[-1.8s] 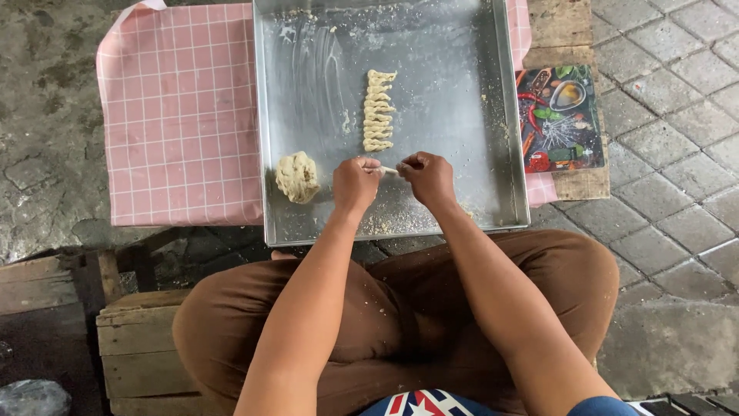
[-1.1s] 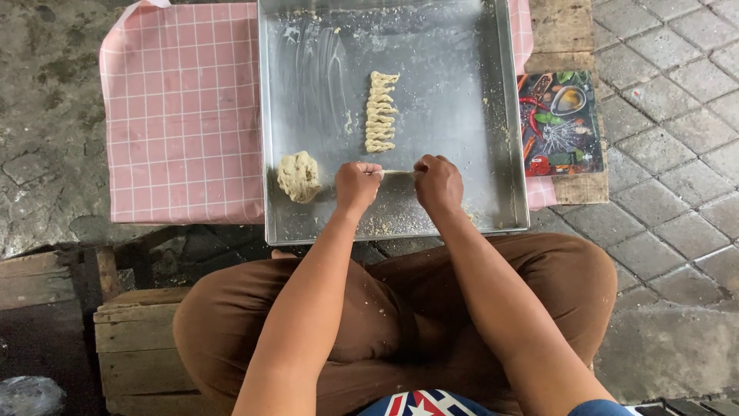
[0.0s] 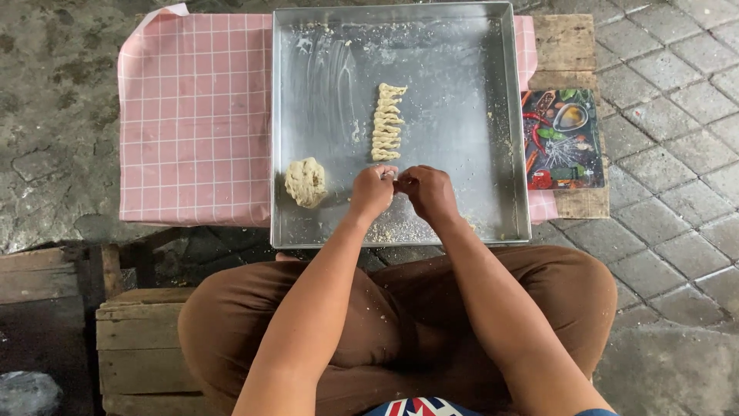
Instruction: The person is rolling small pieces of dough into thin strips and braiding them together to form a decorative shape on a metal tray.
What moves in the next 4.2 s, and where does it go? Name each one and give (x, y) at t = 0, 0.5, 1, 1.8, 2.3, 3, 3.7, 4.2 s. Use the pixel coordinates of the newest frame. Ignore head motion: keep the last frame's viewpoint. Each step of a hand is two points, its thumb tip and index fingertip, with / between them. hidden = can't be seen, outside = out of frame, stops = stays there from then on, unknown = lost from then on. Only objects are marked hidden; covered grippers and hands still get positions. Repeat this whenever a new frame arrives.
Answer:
twisted dough strip: (393, 177) (398, 180) (407, 165) stops
left hand: (395, 178)/(402, 177) (396, 171)/(403, 181) (400, 171)/(398, 161) (394, 156)/(396, 162) (395, 168)/(395, 158) (393, 164)/(394, 158) stops
right hand: (400, 186)/(400, 181) (405, 181)/(400, 176) (421, 161)/(418, 153) (424, 169)/(420, 161) (416, 163)/(416, 156) (424, 162)/(419, 159) (414, 162)/(413, 161) (416, 162)/(414, 162)

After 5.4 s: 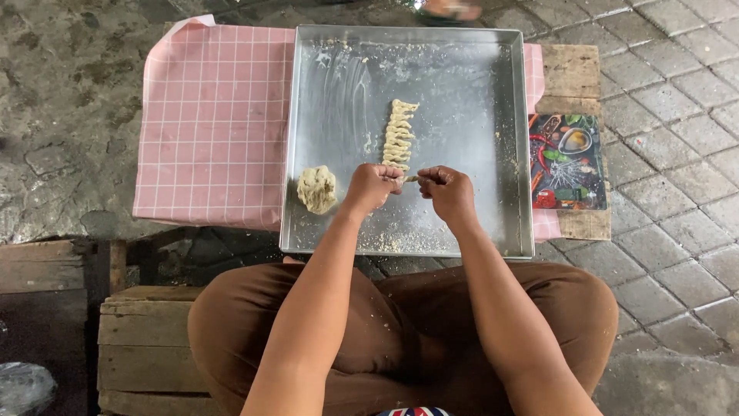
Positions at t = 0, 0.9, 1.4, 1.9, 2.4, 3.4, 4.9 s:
large dough ball: (316, 188) (316, 188) (316, 188) (316, 188) (316, 188) (315, 186) (307, 173)
twisted dough strip: (411, 178) (394, 177) (392, 174) (394, 174) (396, 174) stops
left hand: (399, 183)/(401, 175) (378, 181)/(382, 175) (378, 181)/(379, 172) (381, 181)/(381, 175) (375, 178)/(380, 173) (327, 189)/(324, 174) (303, 165)/(298, 152)
right hand: (424, 182)/(421, 175) (409, 183)/(407, 178) (408, 179)/(406, 175) (409, 183)/(410, 181) (417, 181)/(415, 168) (419, 216)/(421, 198) (351, 257)/(354, 237)

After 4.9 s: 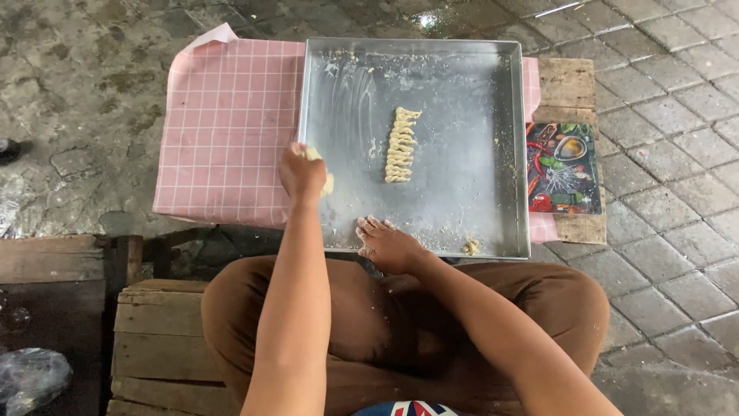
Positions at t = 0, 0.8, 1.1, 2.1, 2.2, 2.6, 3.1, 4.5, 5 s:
large dough ball: (315, 171) (363, 171) (375, 189) (402, 186) (397, 186) (333, 166) (329, 192) stops
small dough piece: hidden hidden hidden hidden hidden (424, 207) (438, 190) (443, 185) (426, 198)
left hand: (312, 164)/(307, 152) (337, 138)/(352, 139) (351, 138)/(370, 158) (417, 215)/(416, 184) (411, 208)/(410, 184) (341, 184)/(340, 166) (357, 203)/(337, 156) (402, 219)/(404, 221) (420, 211)/(429, 188)
right hand: (355, 251)/(358, 234) (405, 213)/(401, 212) (408, 200)/(404, 194) (420, 193)/(418, 193) (414, 197)/(416, 192) (423, 206)/(424, 197) (443, 191)/(446, 179) (450, 184)/(451, 176) (426, 188)/(429, 192)

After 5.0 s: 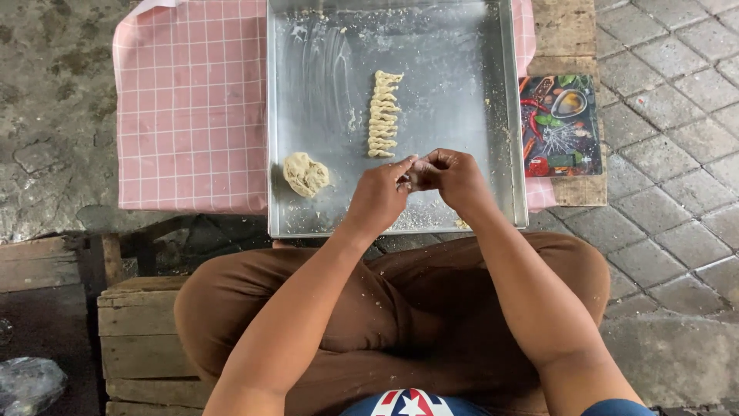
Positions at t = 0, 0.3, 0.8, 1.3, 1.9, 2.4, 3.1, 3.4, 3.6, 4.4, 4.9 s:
small dough piece: (411, 174) (409, 161) (407, 164) (407, 158) (408, 155) (399, 151) (404, 160) (405, 159) (402, 156) (410, 163) (516, 112)
left hand: (405, 191)/(414, 163) (410, 167)/(407, 156) (411, 161)/(411, 167) (407, 160)/(409, 167) (407, 157)/(409, 165) (397, 158)/(398, 146) (409, 157)/(407, 154) (403, 158)/(405, 157) (398, 160)/(402, 156) (398, 167)/(405, 162) (372, 148)/(378, 144)
right hand: (410, 163)/(414, 167) (421, 159)/(421, 151) (413, 168)/(419, 154) (593, 146)/(626, 146) (613, 141)/(640, 146) (410, 166)/(410, 152) (403, 162)/(412, 148) (407, 163)/(410, 153) (409, 164)/(410, 156) (415, 164)/(417, 161) (522, 119)/(519, 105)

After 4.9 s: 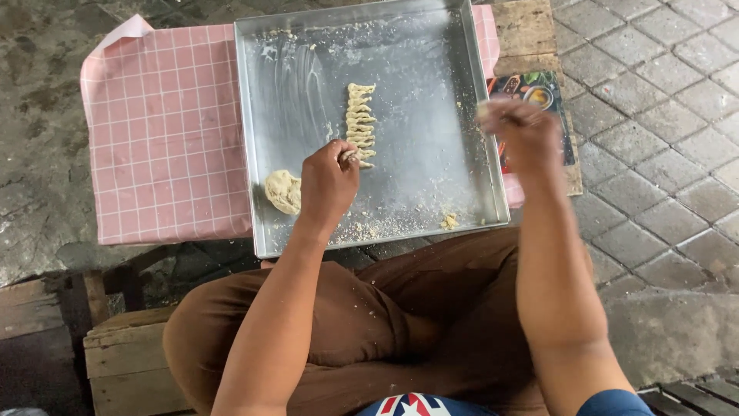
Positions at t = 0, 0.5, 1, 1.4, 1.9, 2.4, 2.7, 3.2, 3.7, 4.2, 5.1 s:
small dough piece: (484, 112) (538, 121) (531, 125) stops
small dough scrap: (349, 155) (347, 152) (348, 154) (348, 154) (349, 154) (349, 155) (349, 153) (382, 171) (382, 174) (386, 180) hidden
left hand: (350, 159)/(356, 154) (353, 157)/(354, 150) (351, 159)/(353, 152) (351, 160)/(354, 152) (352, 158)/(355, 151) (353, 158)/(355, 151) (354, 156)/(355, 151) (384, 177)/(387, 169) (387, 186)/(389, 170) (390, 183)/(392, 176) (365, 217)/(364, 218)
right hand: (491, 119)/(487, 106) (542, 123)/(540, 124) (580, 114)/(583, 119) (594, 105)/(596, 96) (594, 103)/(593, 97) (590, 104)/(589, 98) (584, 103)/(585, 99) (392, 182)/(391, 172) (393, 178)/(394, 170) (402, 177)/(401, 171) (533, 128)/(538, 119)

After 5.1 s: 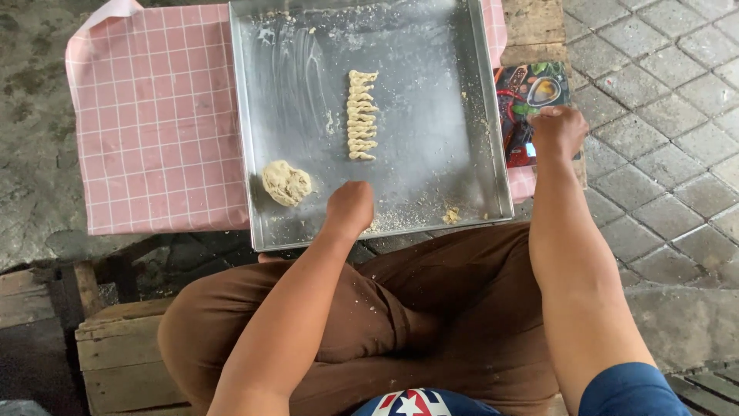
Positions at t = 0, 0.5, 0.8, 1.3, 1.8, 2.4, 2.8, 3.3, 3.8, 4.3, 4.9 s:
small dough piece: (532, 117) (531, 99) (422, 142) (389, 185) (391, 181) (399, 183) (395, 176) (396, 188) (396, 186) (389, 174) (400, 189)
left hand: (364, 211)/(363, 211) (373, 191)/(370, 181) (398, 179)/(405, 148) (383, 191)/(389, 176) (388, 187)/(386, 180) (391, 185)/(395, 174) (389, 182)/(391, 172) (388, 185)/(395, 181) (390, 185)/(401, 177) (391, 181)/(390, 161) (392, 185)/(405, 174)
right hand: (536, 122)/(542, 112) (529, 105)/(527, 99) (428, 142)/(431, 133) (394, 183)/(394, 180) (406, 175)/(397, 172) (404, 180)/(404, 174) (406, 172)/(392, 178) (408, 167)/(385, 189) (400, 171)/(383, 190) (409, 172)/(391, 172) (404, 176)/(390, 190)

